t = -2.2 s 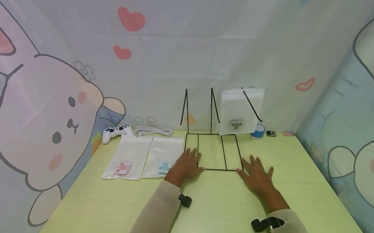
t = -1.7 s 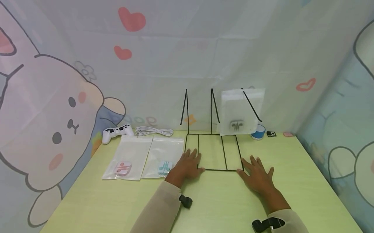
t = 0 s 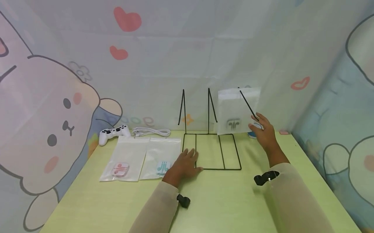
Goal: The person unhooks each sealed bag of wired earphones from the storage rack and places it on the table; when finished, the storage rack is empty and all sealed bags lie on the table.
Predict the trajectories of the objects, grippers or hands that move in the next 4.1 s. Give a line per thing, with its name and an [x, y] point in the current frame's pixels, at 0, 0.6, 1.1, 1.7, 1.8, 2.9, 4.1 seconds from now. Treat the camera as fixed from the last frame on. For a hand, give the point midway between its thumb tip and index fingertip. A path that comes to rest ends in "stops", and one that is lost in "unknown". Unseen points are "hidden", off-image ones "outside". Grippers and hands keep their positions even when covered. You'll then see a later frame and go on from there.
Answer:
sealed bag with black earphones: [238, 111] [236, 111] [237, 112] [237, 114] [237, 114] [240, 119] [246, 131]
right hand: [245, 119] [245, 119] [241, 119] [237, 120] [237, 120] [240, 123] [247, 135]

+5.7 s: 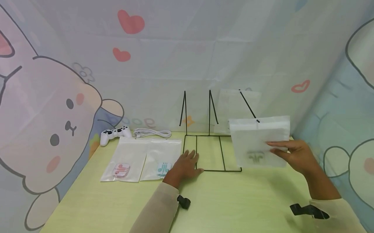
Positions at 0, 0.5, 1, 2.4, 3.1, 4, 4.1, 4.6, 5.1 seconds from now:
sealed bag with black earphones: [260, 142] [262, 144] [257, 151] [269, 158] [266, 163] [264, 163] [264, 163] [262, 164] [258, 162]
right hand: [263, 147] [263, 149] [260, 152] [268, 154] [264, 158] [263, 157] [263, 157] [266, 155] [264, 152]

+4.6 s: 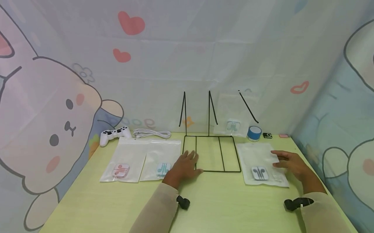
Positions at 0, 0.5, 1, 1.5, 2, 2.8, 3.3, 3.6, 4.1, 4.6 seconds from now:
sealed bag with light blue earphones: [237, 115] [237, 115] [237, 115] [237, 115] [237, 115] [236, 114] [237, 115] [236, 117] [241, 119] [246, 121]
right hand: [266, 156] [263, 153] [258, 145] [251, 136] [248, 126] [239, 124] [235, 124] [235, 122] [240, 123] [246, 124]

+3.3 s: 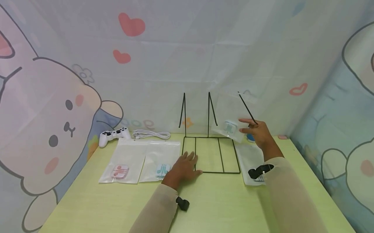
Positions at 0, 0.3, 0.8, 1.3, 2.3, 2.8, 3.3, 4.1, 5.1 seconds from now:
sealed bag with light blue earphones: [236, 116] [236, 118] [241, 120] [245, 122] [252, 128] [257, 132] [261, 135] [264, 143] [262, 150]
right hand: [235, 125] [234, 124] [239, 124] [245, 125] [253, 130] [257, 133] [261, 137] [265, 144] [264, 150]

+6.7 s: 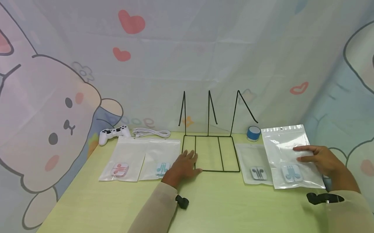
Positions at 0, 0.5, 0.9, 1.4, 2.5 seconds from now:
sealed bag with light blue earphones: [290, 157] [294, 159] [294, 160] [293, 161] [290, 167]
right hand: [285, 153] [288, 155] [289, 155] [287, 157] [290, 159]

